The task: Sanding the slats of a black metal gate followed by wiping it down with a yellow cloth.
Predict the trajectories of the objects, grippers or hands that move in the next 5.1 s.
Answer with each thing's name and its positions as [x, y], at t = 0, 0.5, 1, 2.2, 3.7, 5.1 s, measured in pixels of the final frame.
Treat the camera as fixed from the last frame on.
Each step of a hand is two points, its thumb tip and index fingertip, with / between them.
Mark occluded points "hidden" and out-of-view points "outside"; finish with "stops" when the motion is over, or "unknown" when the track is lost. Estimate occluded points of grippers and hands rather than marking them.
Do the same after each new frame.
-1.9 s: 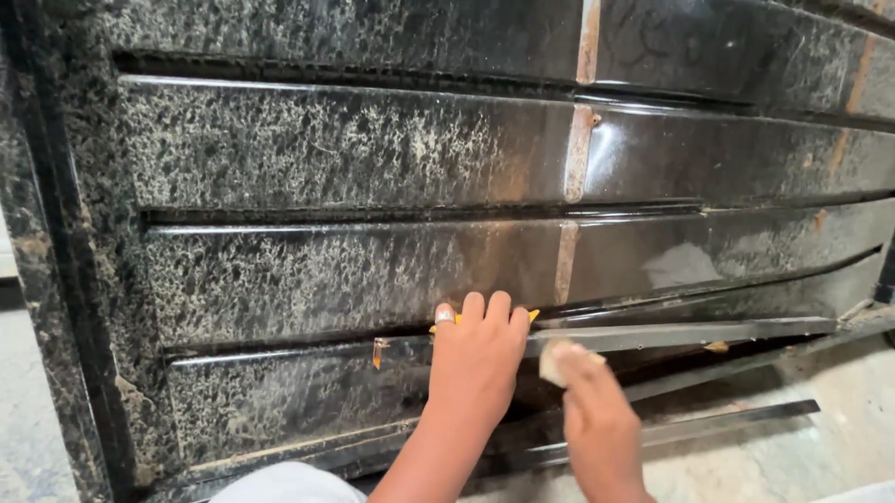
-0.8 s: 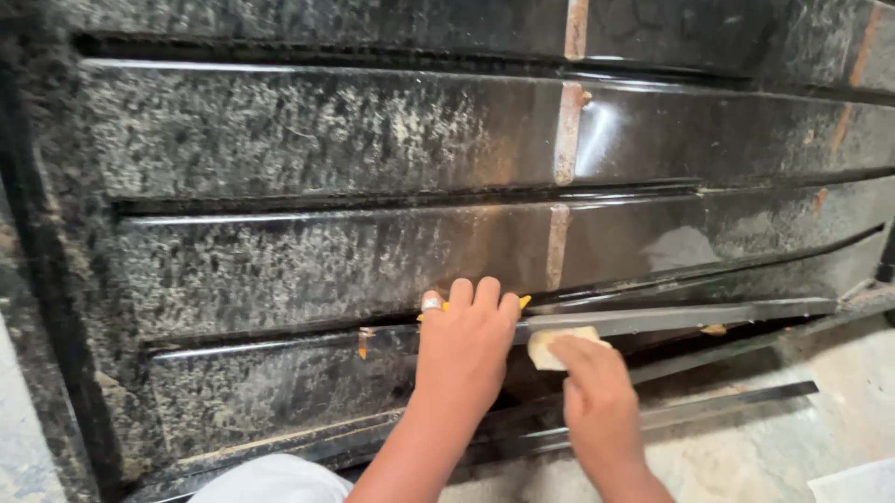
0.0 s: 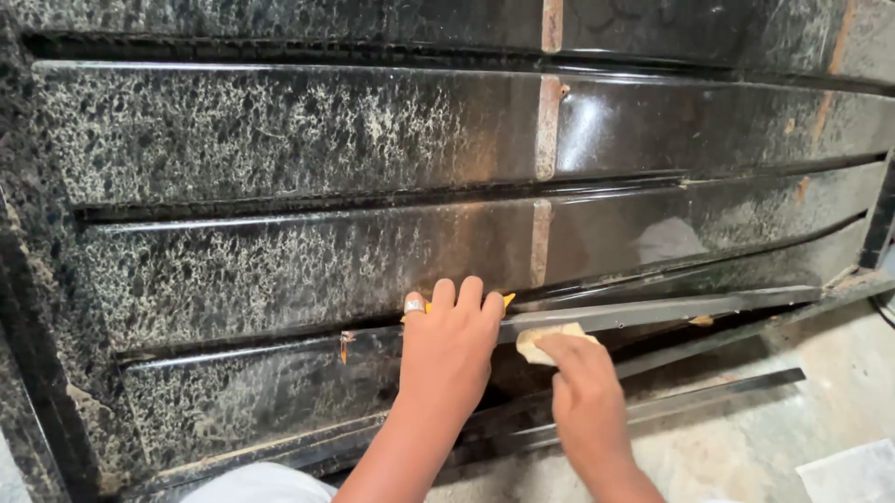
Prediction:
pale yellow folded sandpaper: [550, 342] [550, 338] [596, 308] [677, 319] [627, 329] [691, 313]
right hand: [565, 374]/[543, 341] [573, 369]/[554, 337] [611, 342]/[595, 306] [692, 329]/[694, 311] [641, 355]/[629, 326] [689, 322]/[690, 314]

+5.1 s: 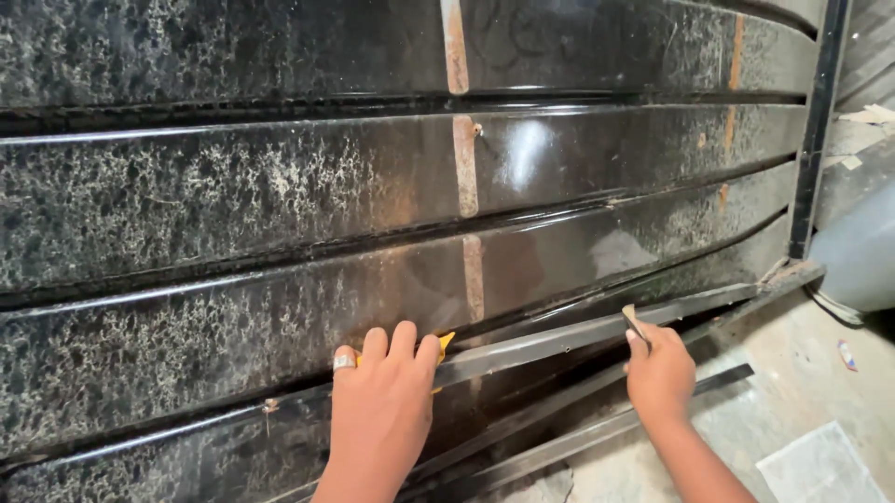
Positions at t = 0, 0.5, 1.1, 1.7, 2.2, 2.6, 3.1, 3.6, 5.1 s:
pale yellow folded sandpaper: [635, 323] [630, 341] [597, 335] [619, 320] [645, 320] [673, 315] [663, 337] [634, 328] [566, 334]
right hand: [633, 333]/[635, 323] [624, 333]/[632, 330] [602, 339]/[605, 326] [617, 331]/[619, 319] [652, 324]/[661, 313] [658, 321]/[666, 309] [669, 333]/[679, 324] [630, 325]/[639, 317] [563, 359]/[556, 346]

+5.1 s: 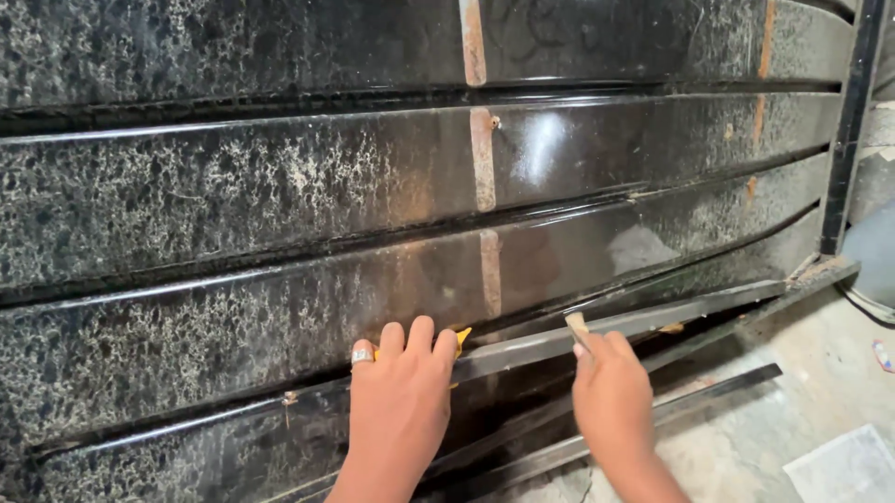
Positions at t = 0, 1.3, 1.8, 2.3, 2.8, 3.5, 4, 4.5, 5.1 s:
pale yellow folded sandpaper: [579, 330] [565, 337] [531, 355] [556, 338] [525, 358] [557, 342] [526, 344] [578, 332] [543, 338]
right hand: [576, 354]/[569, 342] [556, 364]/[551, 344] [542, 373]/[540, 361] [553, 360]/[551, 357] [536, 376]/[533, 365] [558, 363]/[554, 348] [536, 367]/[536, 357] [568, 352]/[566, 348] [549, 362]/[546, 348]

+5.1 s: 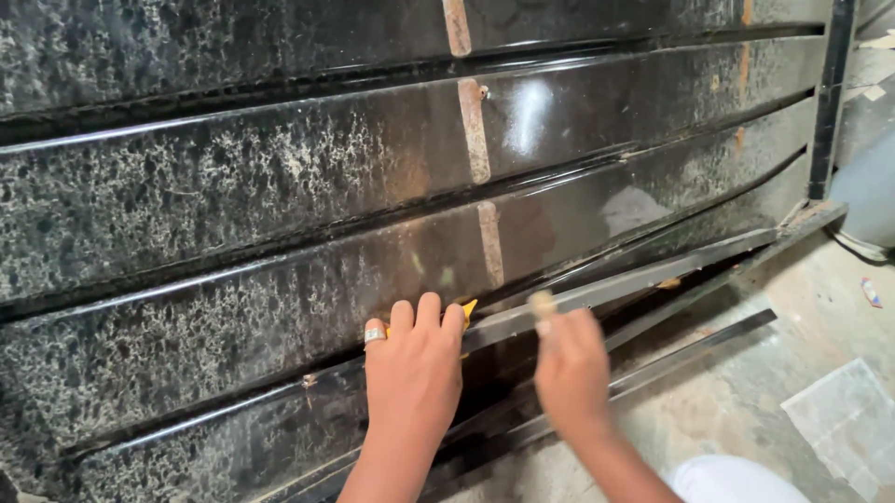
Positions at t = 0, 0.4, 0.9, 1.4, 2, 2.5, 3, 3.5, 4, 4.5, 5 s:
pale yellow folded sandpaper: [543, 307] [583, 297] [524, 326] [556, 312] [544, 324] [580, 312] [570, 312] [584, 327] [579, 335] [542, 392] [541, 379]
right hand: [550, 331]/[546, 318] [571, 322]/[568, 319] [538, 343]/[533, 333] [553, 343]/[550, 318] [550, 348]/[549, 319] [567, 335]/[570, 309] [562, 338]/[559, 302] [582, 325]/[585, 308] [586, 323]/[574, 311] [521, 378]/[542, 363] [524, 361]/[526, 348]

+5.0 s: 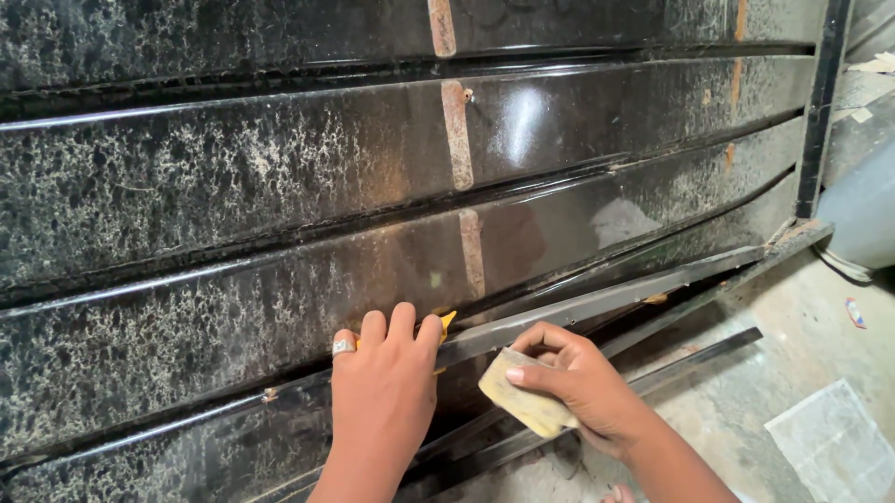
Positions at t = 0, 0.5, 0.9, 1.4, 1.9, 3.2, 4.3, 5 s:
pale yellow folded sandpaper: [527, 394] [530, 363] [529, 377] [597, 326] [545, 311] [521, 333] [563, 312] [534, 324]
right hand: [510, 375]/[513, 362] [526, 358]/[522, 330] [533, 354]/[521, 343] [582, 317]/[593, 316] [546, 343]/[543, 317] [529, 360]/[528, 335] [555, 345]/[553, 332] [534, 352]/[530, 321]

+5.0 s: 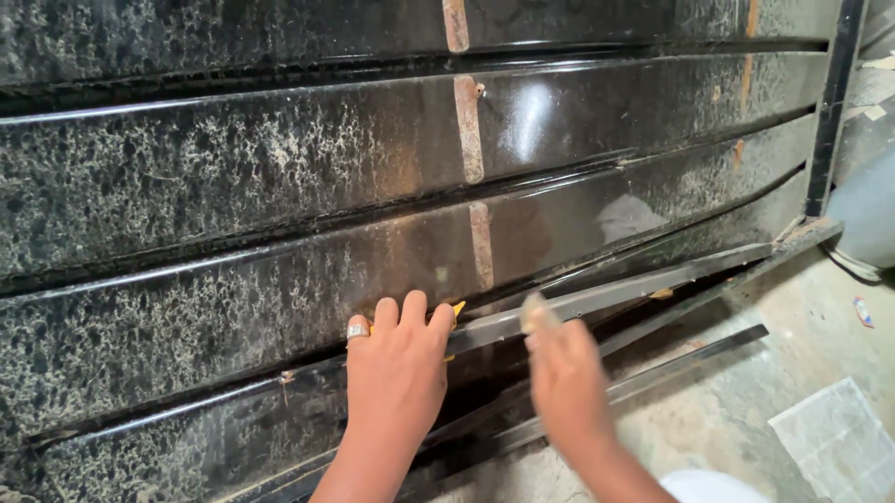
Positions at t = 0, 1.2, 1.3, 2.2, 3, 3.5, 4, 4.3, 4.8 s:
pale yellow folded sandpaper: [537, 314] [555, 321] [527, 335] [553, 323] [578, 329] [546, 315] [557, 305] [547, 305] [532, 329]
right hand: [537, 342]/[534, 311] [539, 350]/[546, 313] [526, 360]/[533, 321] [545, 349]/[552, 316] [570, 340]/[573, 319] [539, 353]/[542, 324] [547, 341]/[548, 312] [543, 338]/[545, 308] [537, 353]/[536, 332]

